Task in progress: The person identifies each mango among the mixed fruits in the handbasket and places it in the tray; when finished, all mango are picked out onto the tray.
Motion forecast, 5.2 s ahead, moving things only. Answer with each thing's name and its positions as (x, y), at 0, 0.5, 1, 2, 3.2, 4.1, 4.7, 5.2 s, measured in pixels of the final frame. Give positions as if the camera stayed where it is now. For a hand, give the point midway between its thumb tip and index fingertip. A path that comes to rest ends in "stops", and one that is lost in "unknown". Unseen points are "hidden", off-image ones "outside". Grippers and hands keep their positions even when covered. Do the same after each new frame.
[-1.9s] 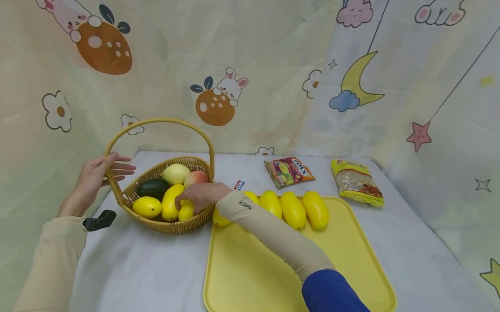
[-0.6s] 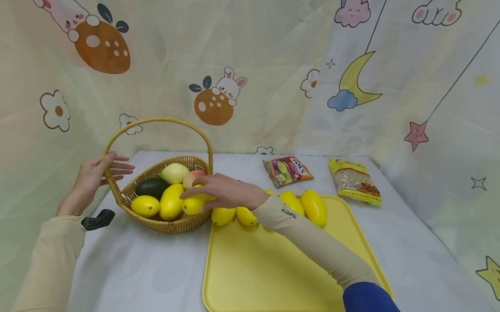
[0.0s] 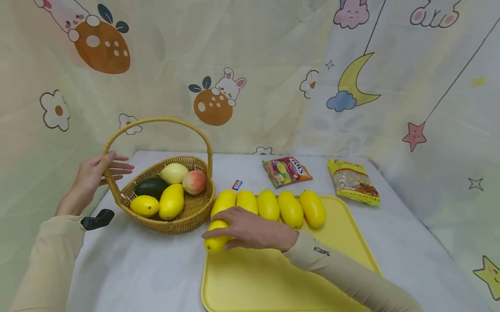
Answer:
yellow mango: (217, 237) (222, 258) (223, 262) (225, 263) (241, 266) stops
right hand: (216, 247) (220, 269) (220, 271) (217, 262) (175, 206) (167, 206) (169, 208) (169, 210)

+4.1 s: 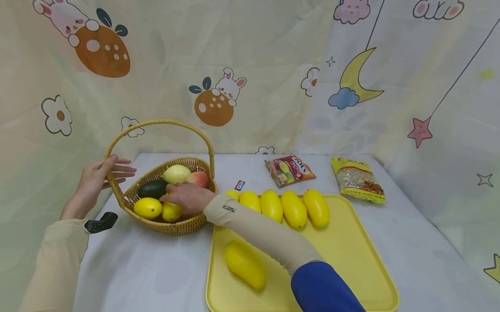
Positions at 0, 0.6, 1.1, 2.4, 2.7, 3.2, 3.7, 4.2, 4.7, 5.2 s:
yellow mango: (173, 207) (176, 208) (176, 208) (198, 191) (221, 196) (255, 228) (271, 243) (272, 258) stops
right hand: (169, 208) (171, 210) (172, 212) (195, 199) (219, 206) (254, 237) (273, 256) (273, 271) (270, 276) (262, 263)

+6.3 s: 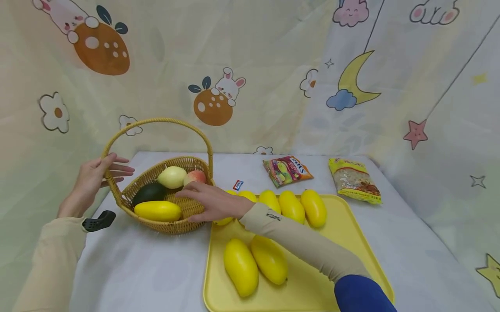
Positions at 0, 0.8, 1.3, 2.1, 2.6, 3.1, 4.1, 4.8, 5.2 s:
yellow mango: (158, 211) (154, 210) (153, 211) (163, 201) (188, 191) (214, 190) (287, 224) (296, 243) (297, 245)
right hand: (181, 210) (153, 213) (151, 213) (163, 203) (190, 191) (216, 192) (289, 226) (297, 244) (296, 244)

